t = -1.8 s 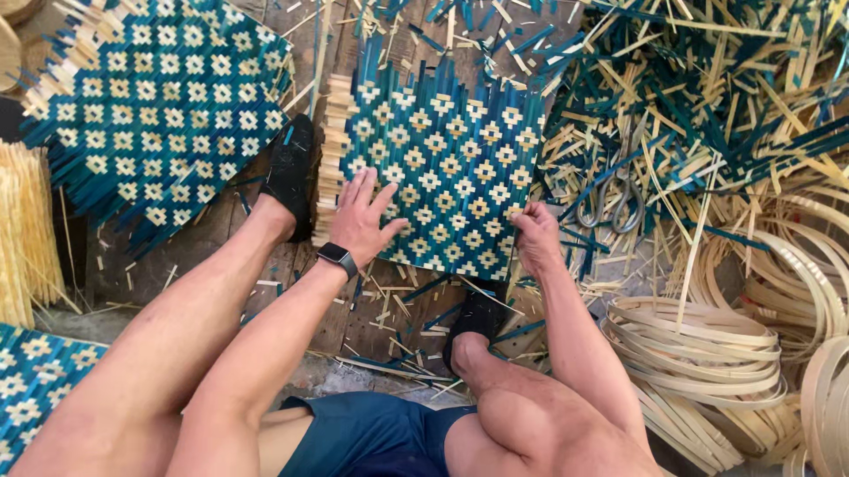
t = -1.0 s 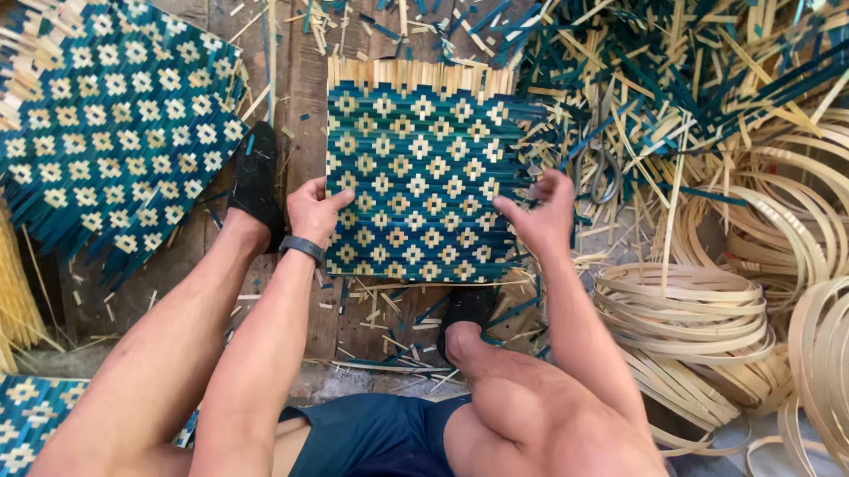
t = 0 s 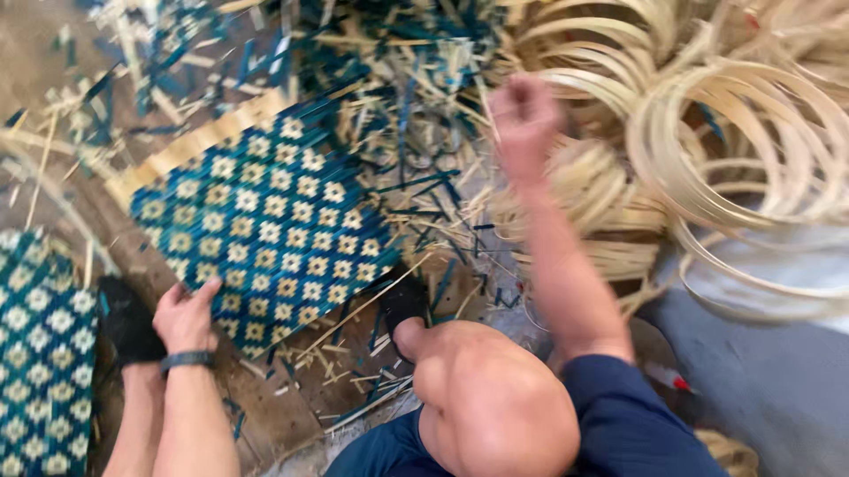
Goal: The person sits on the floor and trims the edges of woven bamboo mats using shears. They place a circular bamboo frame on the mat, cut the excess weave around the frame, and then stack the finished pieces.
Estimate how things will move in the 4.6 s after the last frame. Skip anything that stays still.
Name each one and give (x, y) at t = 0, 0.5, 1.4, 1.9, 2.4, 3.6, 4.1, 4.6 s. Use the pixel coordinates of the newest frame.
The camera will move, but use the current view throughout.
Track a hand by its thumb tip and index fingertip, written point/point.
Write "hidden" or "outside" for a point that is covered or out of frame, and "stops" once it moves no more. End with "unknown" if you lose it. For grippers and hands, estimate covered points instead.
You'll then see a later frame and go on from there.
thin bamboo hoop: hidden (818, 135) (759, 116) (775, 92) outside (295, 266) (361, 358) (203, 213)
left hand: (215, 281)/(196, 277) (170, 276)/(131, 281) (148, 274)/(127, 278) (149, 272)/(130, 271) (158, 225)/(173, 211) (150, 238)/(200, 254) (142, 233)/(231, 290) (38, 270)/(104, 284)
right hand: (494, 106)/(511, 94) outside (811, 123)/outside (744, 133)/(732, 136) outside (273, 177)/(268, 153) (232, 306)/(215, 312) (326, 113)/(295, 124)

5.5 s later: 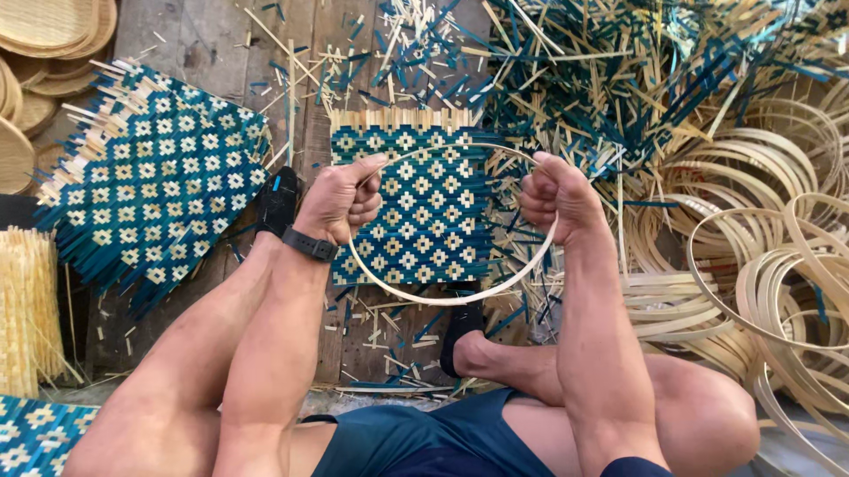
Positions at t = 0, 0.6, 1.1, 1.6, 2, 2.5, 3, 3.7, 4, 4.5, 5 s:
teal and cream woven bamboo mat: (409, 201) (409, 201) (409, 201) (409, 201) (409, 201) (409, 201) (407, 196) (410, 187) (409, 208) (410, 225) (418, 217)
thin bamboo hoop: (452, 223) (414, 194) (408, 197) (411, 200) (413, 209) (409, 212) (409, 209) (409, 204) (409, 218) (410, 234) (417, 228)
left hand: (374, 152)/(366, 181) (352, 192)/(349, 183) (348, 202)/(347, 191) (354, 201)/(354, 177) (356, 207)/(351, 199) (353, 210)/(348, 204) unknown
right hand: (534, 152)/(554, 188) (470, 195)/(474, 184) (466, 195)/(469, 192) (468, 200)/(469, 196) (470, 207)/(469, 197) (468, 211)/(469, 202) (383, 263)/(376, 227) (422, 184)/(421, 164) (426, 166)/(426, 167) (435, 170)/(441, 178) (378, 162)/(397, 172)

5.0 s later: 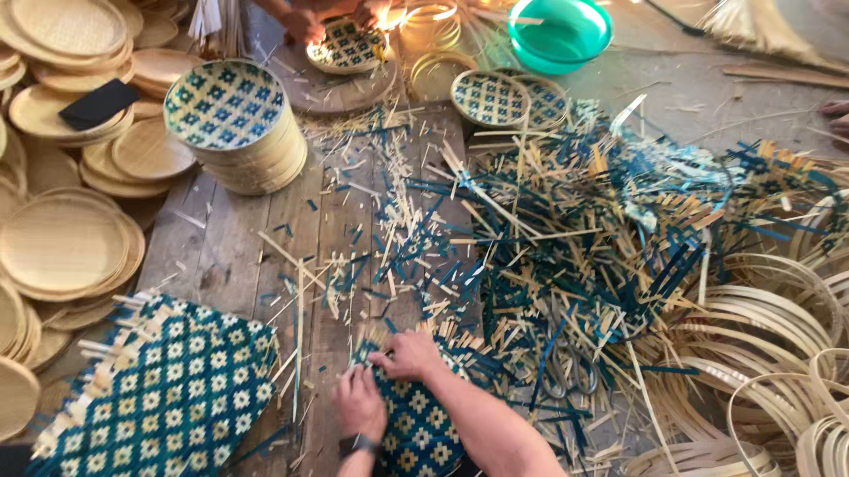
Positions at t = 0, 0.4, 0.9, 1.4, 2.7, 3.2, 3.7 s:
thin bamboo hoop: (418, 417) (416, 419) (402, 410) hidden hidden hidden hidden
metal shears: (570, 363) (570, 363) (546, 372) (525, 381) (511, 439) (513, 417) (497, 410)
round wooden mold with handle: hidden hidden hidden (392, 413) (414, 412) (420, 416) (420, 406)
left hand: (364, 367)/(362, 370) (359, 362)/(357, 372) (387, 375)/(348, 365) outside/(410, 475) (449, 432)/(411, 377) (449, 441)/(422, 380) (443, 448)/(430, 379)
right hand: (371, 355)/(392, 356) (369, 355)/(388, 358) (525, 332)/(527, 323) (520, 394)/(527, 392) (519, 451)/(531, 437) (517, 422)/(528, 407) (508, 406)/(519, 394)

